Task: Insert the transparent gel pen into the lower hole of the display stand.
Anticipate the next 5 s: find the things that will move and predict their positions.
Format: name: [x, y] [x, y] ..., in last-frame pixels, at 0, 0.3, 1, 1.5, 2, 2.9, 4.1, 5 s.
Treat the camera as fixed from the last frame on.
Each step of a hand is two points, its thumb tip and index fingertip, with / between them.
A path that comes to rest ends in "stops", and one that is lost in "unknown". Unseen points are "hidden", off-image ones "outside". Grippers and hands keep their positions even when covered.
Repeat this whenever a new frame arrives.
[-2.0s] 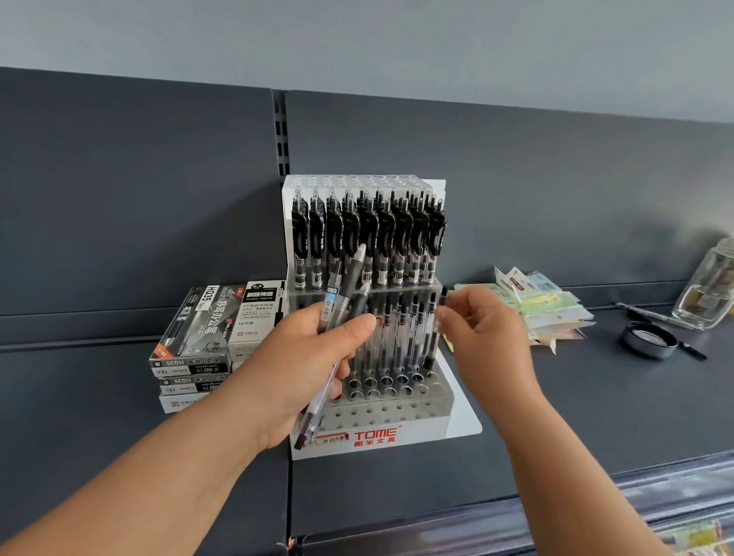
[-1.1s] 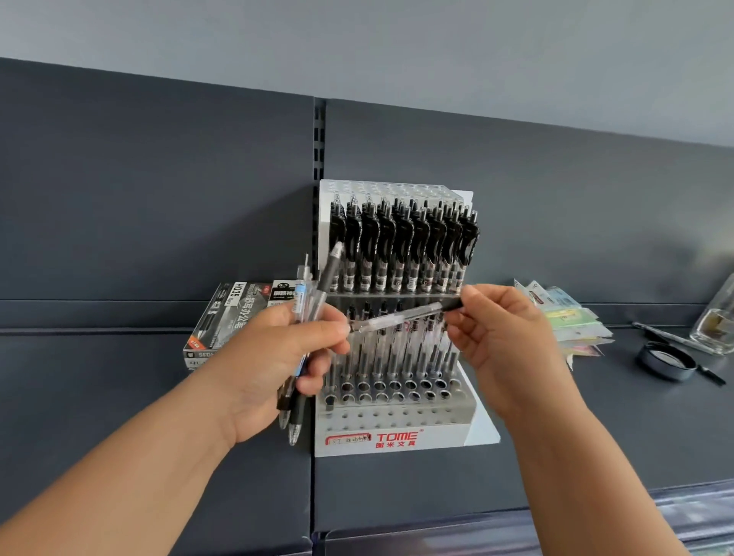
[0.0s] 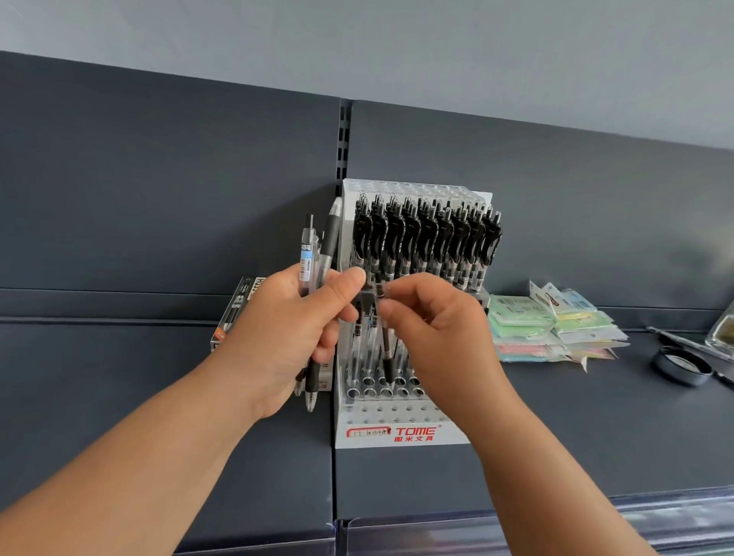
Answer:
transparent gel pen: [384, 332] [375, 342] hidden hidden [374, 348] stops
transparent gel pen: [315, 350] [301, 362] [338, 398] [410, 310] [410, 329] [391, 352] hidden [392, 352]
transparent gel pen: [322, 273] [308, 289] [353, 340] [351, 338] [329, 327] [340, 339] [394, 336] [417, 347]
transparent gel pen with blue label: [305, 292] [291, 312] [338, 342] [339, 332] [317, 332] [329, 339] [353, 320] [364, 358]
left hand: [360, 272]/[351, 292] [338, 283]/[333, 307] [387, 329]/[393, 346] [384, 338]/[381, 334] [350, 309]/[363, 321] [365, 325]/[379, 338] [400, 303]/[391, 322] [383, 324]/[386, 339]
right hand: [378, 302]/[375, 301] [378, 322]/[376, 321] [369, 313]/[361, 299] [441, 285]/[446, 281] [422, 296]/[424, 296] [398, 333]/[398, 344] [398, 336]/[388, 330] [428, 320]/[424, 331]

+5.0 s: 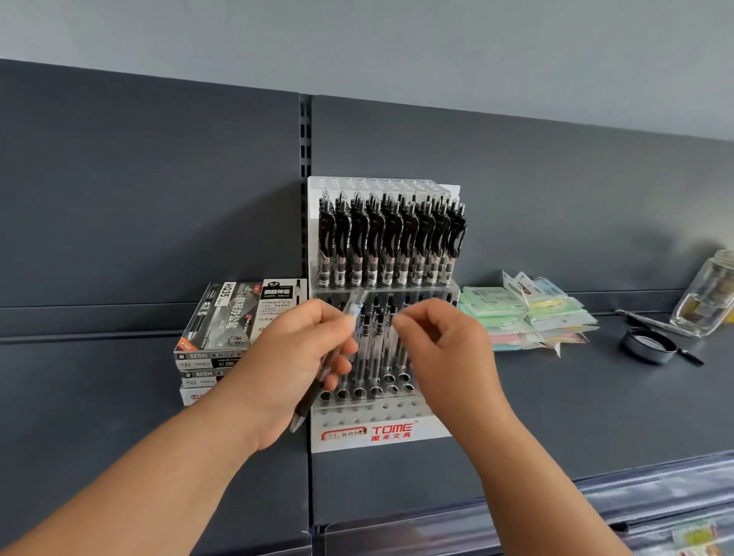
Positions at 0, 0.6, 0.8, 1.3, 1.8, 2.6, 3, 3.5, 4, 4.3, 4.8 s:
transparent gel pen with blue label: [330, 359] [410, 314] [416, 322] [404, 344] hidden hidden hidden hidden hidden hidden hidden
left hand: [349, 323]/[353, 339] [362, 335]/[376, 339] [373, 371]/[370, 340] [350, 456]/[344, 403] [334, 426]/[324, 362] unknown
right hand: [395, 316]/[392, 328] [428, 284]/[420, 283] [421, 292]/[416, 291] [402, 328]/[399, 333] [397, 333]/[400, 318] unknown

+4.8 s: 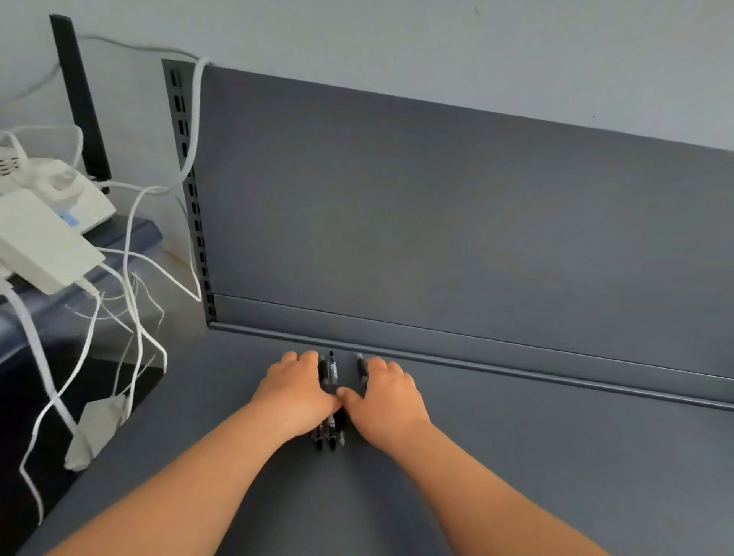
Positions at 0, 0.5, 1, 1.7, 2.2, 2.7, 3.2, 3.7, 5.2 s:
transparent gel pen with blue label: [320, 401] [304, 392] [296, 381] [434, 375] outside outside outside outside outside
transparent gel pen: [331, 401] [311, 392] [302, 381] [452, 374] outside hidden outside outside outside
transparent gel pen: [342, 407] [339, 406] [392, 418] [561, 413] outside hidden hidden outside outside
transparent gel pen: [364, 390] [369, 401] [388, 412] [540, 405] outside hidden hidden outside outside
left hand: [343, 395]/[320, 373] [311, 401]/[307, 369] [300, 377]/[292, 381] [461, 359]/[478, 364] outside unknown
right hand: [340, 386]/[366, 366] [335, 391]/[363, 369] [380, 400]/[388, 386] [534, 370]/[528, 365] outside unknown

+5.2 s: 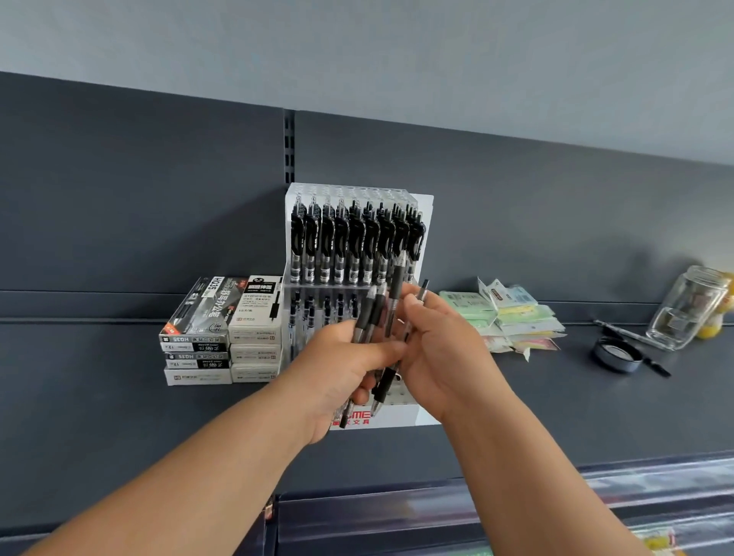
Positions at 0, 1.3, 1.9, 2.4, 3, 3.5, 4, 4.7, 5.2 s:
transparent gel pen with blue label: [357, 350] [294, 326] [320, 331] [345, 298] [322, 309] [351, 344] [325, 290] [337, 297] [347, 313]
transparent gel pen: [367, 344] [305, 322] [332, 328] [358, 296] [336, 309] [367, 338] [393, 304] [411, 316] [401, 339]
transparent gel pen: [399, 347] [372, 339] [379, 340] hidden hidden hidden hidden hidden hidden
transparent gel pen: [392, 312] [327, 299] [399, 310] [389, 310] [386, 343] stops
left hand: [404, 349]/[400, 340] [334, 329]/[325, 322] [366, 346]/[358, 334] [387, 301]/[376, 305] [344, 295]/[356, 302] [388, 321]/[394, 334] [370, 283]/[364, 286] [345, 272]/[360, 296] [366, 294]/[366, 296]
right hand: [402, 296]/[383, 286] [376, 324]/[370, 329] [419, 287]/[425, 278] [383, 316]/[369, 315] [389, 334]/[387, 340] [400, 282]/[396, 275] [436, 313]/[437, 313] [412, 300]/[411, 301] [405, 325]/[407, 330]

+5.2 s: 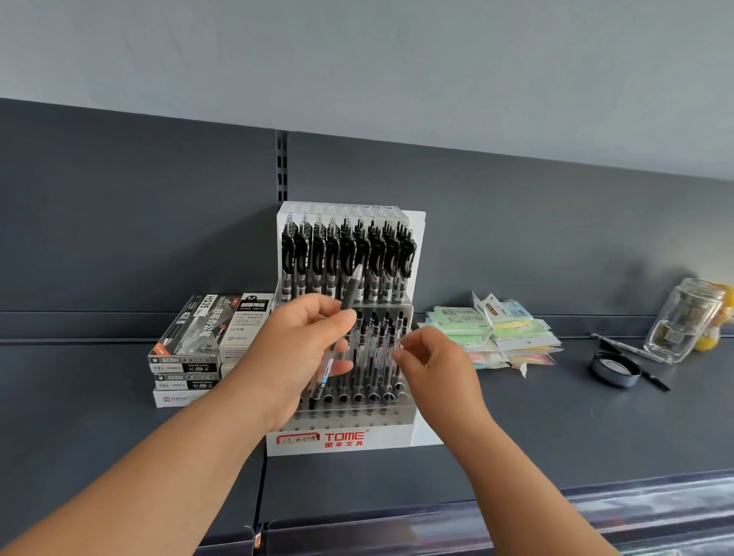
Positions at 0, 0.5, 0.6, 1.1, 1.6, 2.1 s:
transparent gel pen with blue label: [337, 332] [384, 305] [394, 301] [431, 325] [407, 359] [408, 359]
left hand: [356, 314]/[356, 316] [372, 297]/[369, 296] [382, 299]/[381, 298] [355, 366]/[344, 322] [342, 371]/[325, 297] [338, 368]/[312, 288]
right hand: [397, 343]/[399, 348] [419, 318]/[420, 317] [437, 303]/[437, 308] [441, 302]/[445, 305] [410, 343]/[412, 352] [410, 347]/[414, 341]

